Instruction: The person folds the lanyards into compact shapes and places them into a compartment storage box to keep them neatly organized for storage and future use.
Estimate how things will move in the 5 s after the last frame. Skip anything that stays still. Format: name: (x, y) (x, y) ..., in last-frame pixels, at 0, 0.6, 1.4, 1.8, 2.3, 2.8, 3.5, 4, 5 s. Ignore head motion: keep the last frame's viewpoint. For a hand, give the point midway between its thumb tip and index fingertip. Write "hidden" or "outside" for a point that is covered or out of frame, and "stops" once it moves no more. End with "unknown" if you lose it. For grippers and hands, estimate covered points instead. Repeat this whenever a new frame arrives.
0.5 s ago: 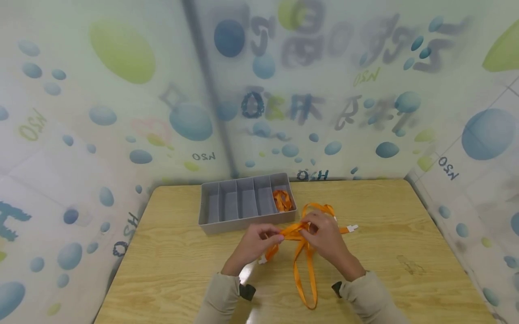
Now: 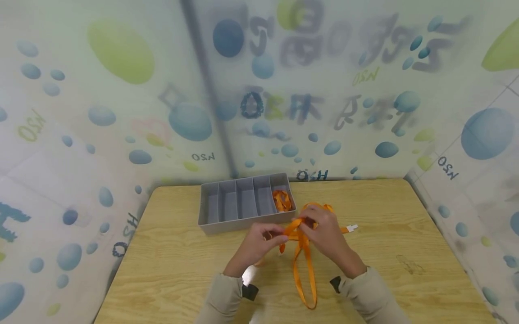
orange lanyard with white clip: (292, 228) (293, 226) (296, 227) (297, 227) (294, 222) (293, 221) (291, 220) (288, 225) (282, 218)
left hand: (284, 236) (287, 240) (288, 243) (291, 238) (288, 225) (296, 234) (288, 235) (280, 228) (267, 212)
right hand: (292, 222) (289, 216) (289, 213) (287, 212) (285, 209) (281, 210) (282, 215) (289, 223) (286, 227)

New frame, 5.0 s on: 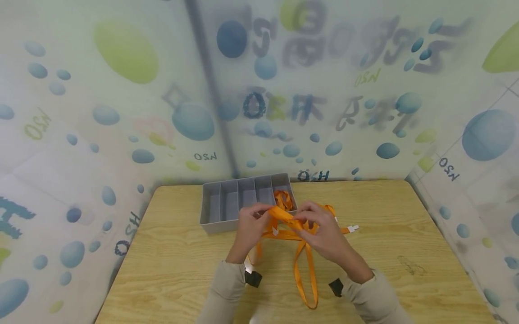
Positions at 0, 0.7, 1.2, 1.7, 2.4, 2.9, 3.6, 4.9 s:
orange lanyard with white clip: (284, 218) (283, 214) (281, 212) (280, 210) (282, 207) (282, 208) (284, 211) (280, 211)
left hand: (269, 211) (269, 201) (269, 195) (270, 193) (272, 191) (281, 195) (286, 200) (278, 197)
right hand: (287, 226) (287, 228) (280, 234) (280, 230) (288, 221) (285, 214) (275, 222) (275, 230)

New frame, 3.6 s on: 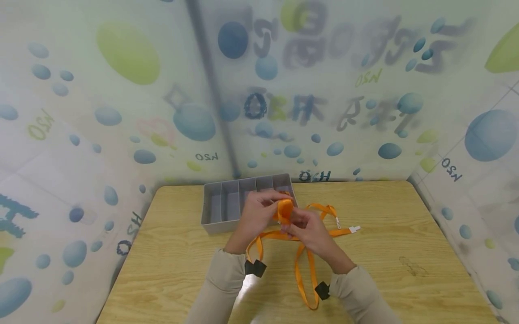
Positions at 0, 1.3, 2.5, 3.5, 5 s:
left hand: (287, 200) (279, 198) (281, 207) (286, 220) (284, 220)
right hand: (275, 222) (276, 230) (280, 225) (286, 216) (282, 218)

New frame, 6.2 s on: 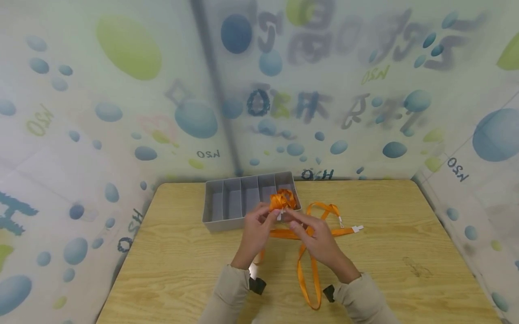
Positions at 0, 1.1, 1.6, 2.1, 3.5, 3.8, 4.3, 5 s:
orange lanyard with white clip: (278, 202) (267, 195) (269, 195) stops
orange lanyard with white clip: (306, 249) (306, 249) (306, 249) (306, 249) (306, 249) (306, 249) (306, 249) (309, 239)
left hand: (276, 211) (264, 205) (265, 205) (265, 208) (273, 213) (283, 229) (300, 244) (306, 247)
right hand: (285, 217) (291, 207) (292, 205) (292, 206) (297, 209) (305, 216) (308, 227) (308, 228)

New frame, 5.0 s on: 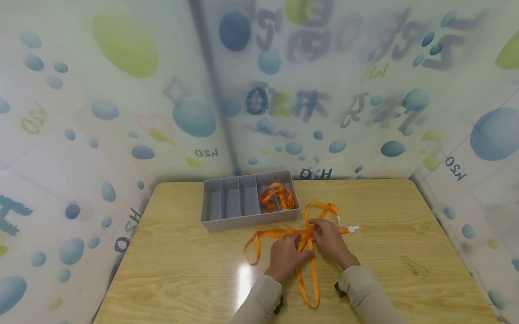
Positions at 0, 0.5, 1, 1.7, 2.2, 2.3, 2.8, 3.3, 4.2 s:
orange lanyard with white clip: (307, 238) (307, 238) (307, 239) (304, 237) (303, 235) (303, 235) (303, 232) (302, 228) (302, 224)
left hand: (304, 246) (302, 246) (302, 244) (297, 246) (298, 238) (298, 237) (297, 235) (299, 230) (297, 229)
right hand: (306, 227) (305, 229) (306, 228) (306, 229) (302, 231) (302, 230) (302, 225) (302, 221) (302, 215)

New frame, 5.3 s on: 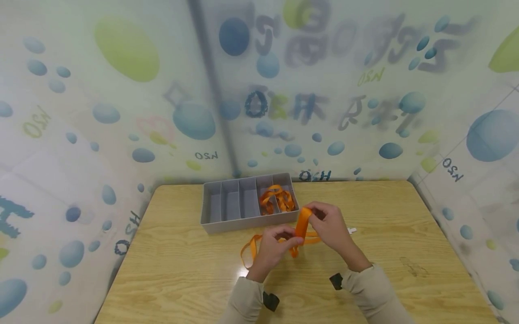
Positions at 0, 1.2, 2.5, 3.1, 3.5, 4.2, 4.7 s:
orange lanyard with white clip: (302, 226) (300, 227) (296, 231) (290, 230) (288, 228) (289, 230) (292, 233)
left hand: (298, 237) (299, 235) (291, 230) (280, 217) (277, 210) (283, 213) (289, 217)
right hand: (299, 212) (292, 213) (294, 221) (290, 233) (289, 239) (289, 232) (285, 232)

